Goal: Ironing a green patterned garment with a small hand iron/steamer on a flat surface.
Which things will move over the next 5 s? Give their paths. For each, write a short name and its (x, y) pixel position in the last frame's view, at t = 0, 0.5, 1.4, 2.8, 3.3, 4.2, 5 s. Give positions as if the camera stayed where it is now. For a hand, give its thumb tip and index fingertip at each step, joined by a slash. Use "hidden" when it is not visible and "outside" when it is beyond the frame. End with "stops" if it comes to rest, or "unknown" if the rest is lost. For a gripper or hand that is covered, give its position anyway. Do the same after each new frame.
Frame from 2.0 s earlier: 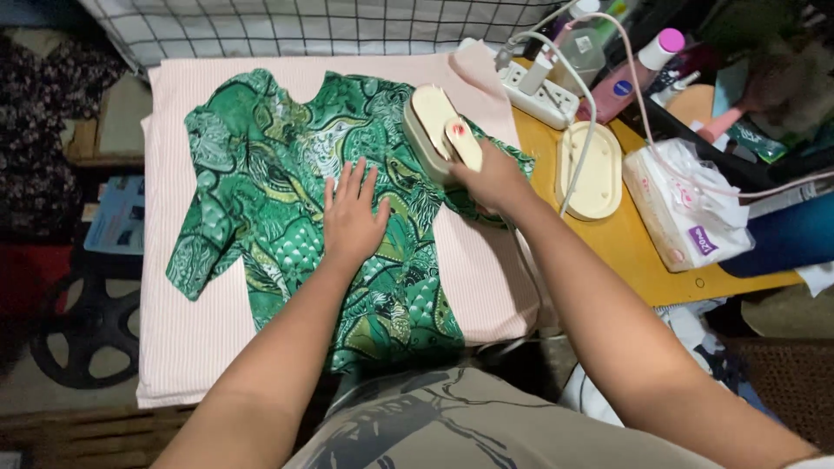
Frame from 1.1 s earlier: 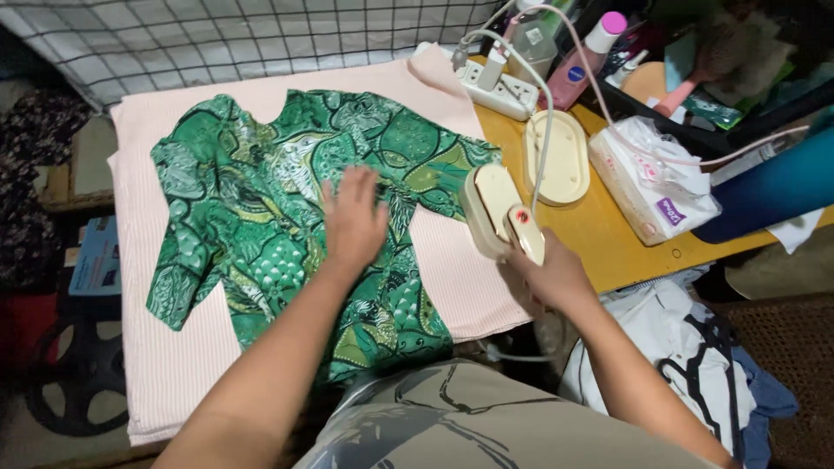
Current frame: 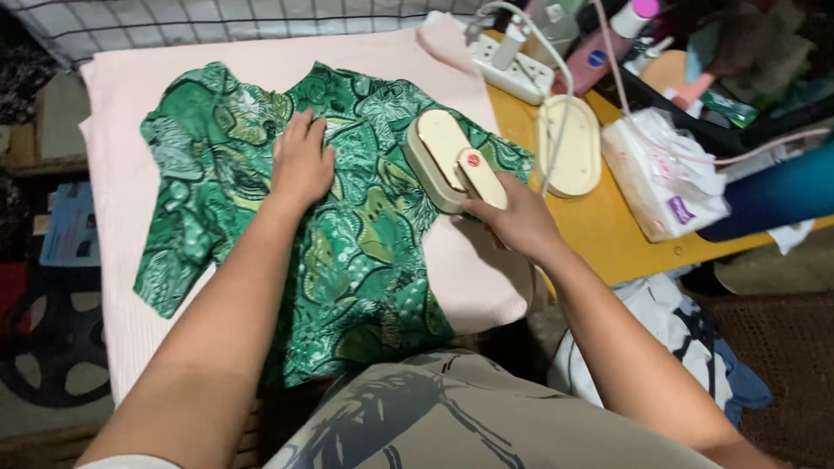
cream handheld iron: (451, 160) (426, 142) (406, 140) (333, 104) (331, 155) (359, 174) (388, 244)
green patterned garment: (323, 208) (307, 212) (311, 218) (303, 224) (302, 229) (324, 232) (324, 232)
left hand: (332, 150)/(321, 119) (224, 136)/(146, 107) (164, 139)/(137, 114) (191, 165)/(187, 148) (175, 158)/(174, 142) (181, 157)/(180, 140) (257, 230)/(236, 201)
right hand: (464, 203)/(476, 195) (450, 185)/(456, 164) (418, 182)/(429, 158) (350, 146)/(359, 118) (353, 197)/(358, 168) (379, 215)/(375, 184) (416, 291)/(409, 254)

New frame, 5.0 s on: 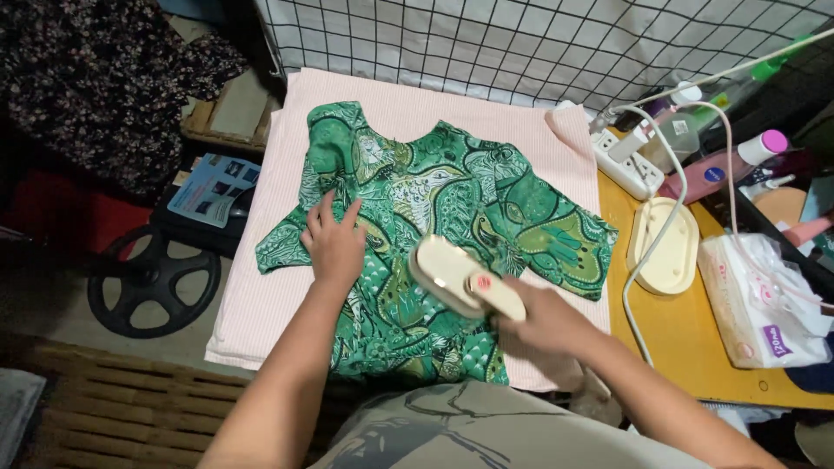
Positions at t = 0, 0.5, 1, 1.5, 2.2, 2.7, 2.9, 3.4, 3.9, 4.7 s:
cream handheld iron: (463, 279) (452, 225) (456, 241) (466, 298) (726, 256) (686, 235) (693, 238) (705, 253) stops
green patterned garment: (420, 245) (420, 245) (420, 245) (420, 245) (420, 245) (420, 245) (420, 245) (431, 255) (442, 258) (449, 243)
left hand: (366, 231)/(359, 204) (348, 229)/(362, 206) (346, 231)/(363, 205) (354, 230)/(363, 202) (493, 261)/(480, 221) (490, 263)/(477, 222) (483, 265)/(472, 227) (359, 231)/(349, 206) (371, 214)/(348, 201) (288, 168)/(275, 173)
right hand: (495, 322)/(494, 288) (483, 269)/(485, 239) (489, 287)/(498, 263) (503, 357)/(503, 325) (730, 296)/(737, 300) (696, 269)/(700, 270) (712, 251)/(766, 242) (531, 193)/(560, 161) (602, 185)/(596, 181) (529, 173)/(547, 144)

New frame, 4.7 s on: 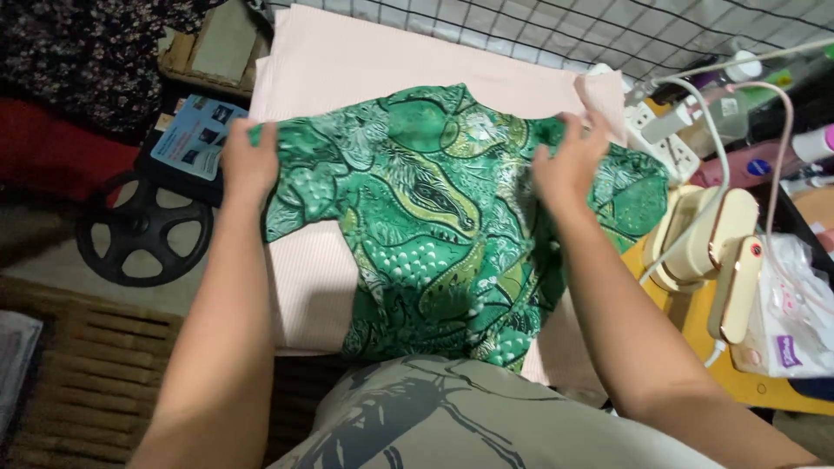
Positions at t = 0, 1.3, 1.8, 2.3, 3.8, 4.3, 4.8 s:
cream handheld iron: (718, 250) (718, 250) (718, 234) (735, 241) (418, 294) (418, 245) (445, 232)
green patterned garment: (450, 221) (448, 227) (478, 243) (478, 243) (446, 277) (441, 259) (451, 249)
left hand: (271, 123)/(257, 128) (412, 183)/(415, 165) (468, 239)/(467, 200) (403, 265)/(350, 233) (344, 297)/(333, 240) (299, 178)/(303, 168) (382, 177)/(385, 136)
right hand: (545, 147)/(570, 116) (463, 183)/(475, 148) (714, 266)/(762, 237) (737, 261)/(769, 249) (412, 362)/(436, 313) (416, 299)/(446, 256) (432, 276)/(464, 239)

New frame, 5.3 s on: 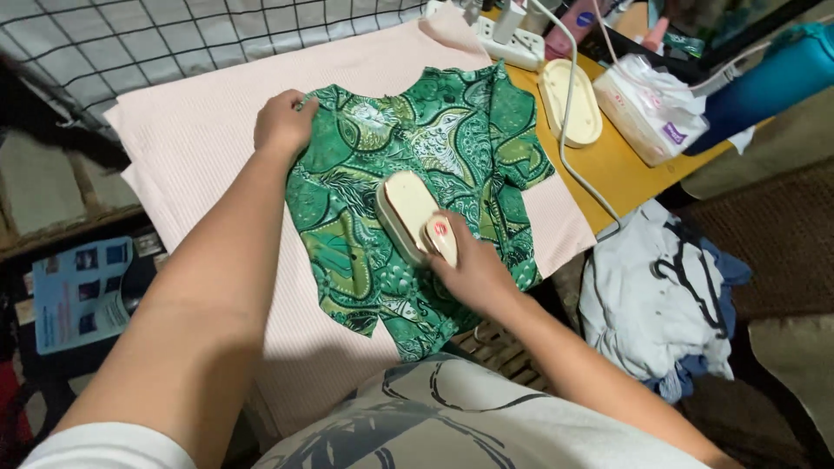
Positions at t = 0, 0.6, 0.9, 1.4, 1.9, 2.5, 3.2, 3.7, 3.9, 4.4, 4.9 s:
cream handheld iron: (414, 218) (400, 184) (398, 131) (407, 128) (418, 163) (380, 182) (401, 181) (420, 112) (431, 128) (402, 134) (408, 141)
left hand: (320, 106)/(309, 106) (346, 93)/(325, 101) (357, 93)/(342, 80) (371, 79)/(364, 85) (312, 146)/(294, 120) (263, 158)/(264, 157) (268, 163)/(281, 161) (277, 177)/(276, 160) (265, 185)/(275, 166) (213, 205)/(237, 193) (360, 253)/(354, 219)
right hand: (431, 260)/(441, 211) (411, 229)/(426, 184) (411, 171)/(430, 127) (413, 171)/(437, 129) (426, 207)/(447, 166) (405, 222)/(408, 177) (426, 214)/(428, 172) (448, 140)/(441, 106) (463, 158)/(451, 122) (429, 160)/(423, 121) (430, 174)/(433, 133)

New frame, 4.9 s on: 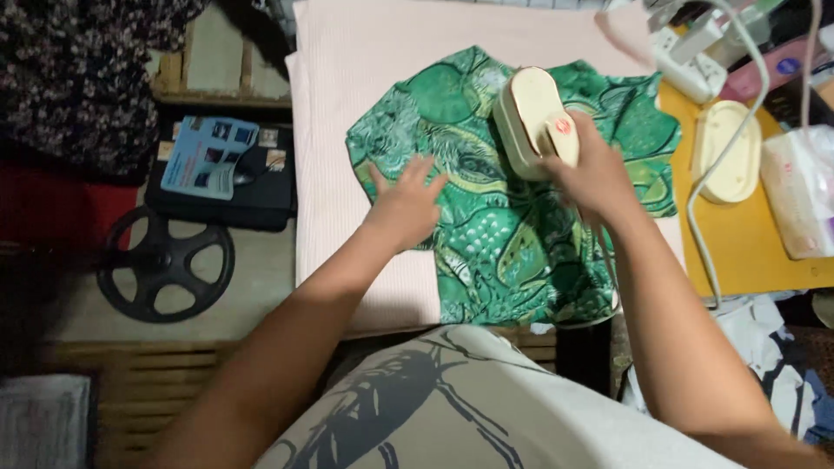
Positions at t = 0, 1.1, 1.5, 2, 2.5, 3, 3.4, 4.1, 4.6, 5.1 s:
cream handheld iron: (537, 122) (474, 145) (399, 197) (349, 198) (356, 153) (458, 242) (498, 186) (463, 194) (483, 204) (529, 277)
green patterned garment: (508, 193) (506, 189) (507, 191) (505, 191) (496, 190) (489, 195) (502, 206) stops
left hand: (439, 213)/(447, 181) (304, 188)/(310, 175) (306, 211)/(293, 171) (278, 206)/(256, 175) (264, 205)/(250, 180) (318, 152)/(324, 141) (403, 202)/(411, 164) (399, 196)/(402, 154) (397, 192)/(397, 149) (432, 182)/(417, 139)
right hand: (540, 165)/(560, 127) (482, 196)/(484, 157) (413, 247)/(409, 198) (353, 247)/(347, 196) (355, 200)/(362, 157) (434, 303)/(457, 254) (496, 238)/(517, 197) (462, 250)/(484, 204) (479, 255)/(510, 209) (540, 338)/(561, 287)

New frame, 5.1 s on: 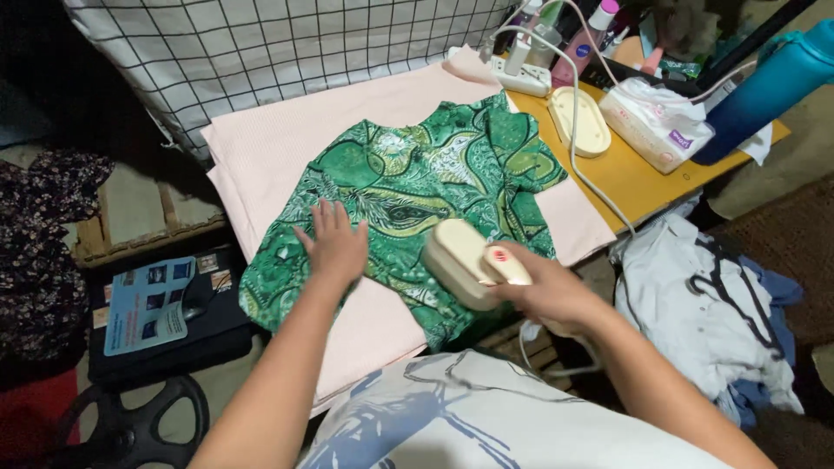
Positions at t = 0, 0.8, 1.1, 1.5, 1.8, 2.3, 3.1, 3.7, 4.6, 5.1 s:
cream handheld iron: (473, 263) (593, 123) stops
green patterned garment: (430, 219) (430, 219) (430, 219) (422, 234) (413, 238) (389, 193) (408, 204) (444, 212) (421, 218) (408, 200)
left hand: (364, 226)/(338, 200) (439, 243)/(418, 216) (389, 286)/(348, 292) (382, 269)/(374, 277) (323, 210)/(338, 210) (294, 134)/(309, 134) (324, 205)/(333, 219) (402, 267)/(397, 272) (343, 173)/(342, 181) (295, 133)/(294, 133)
right hand: (491, 292)/(489, 250) (600, 123)/(601, 115) (605, 106)/(628, 74) (498, 219)/(511, 227) (481, 173)/(470, 177) (463, 118)/(456, 131) (471, 167)/(467, 173) (530, 223)/(519, 237) (451, 138)/(450, 148) (445, 101)/(447, 113)

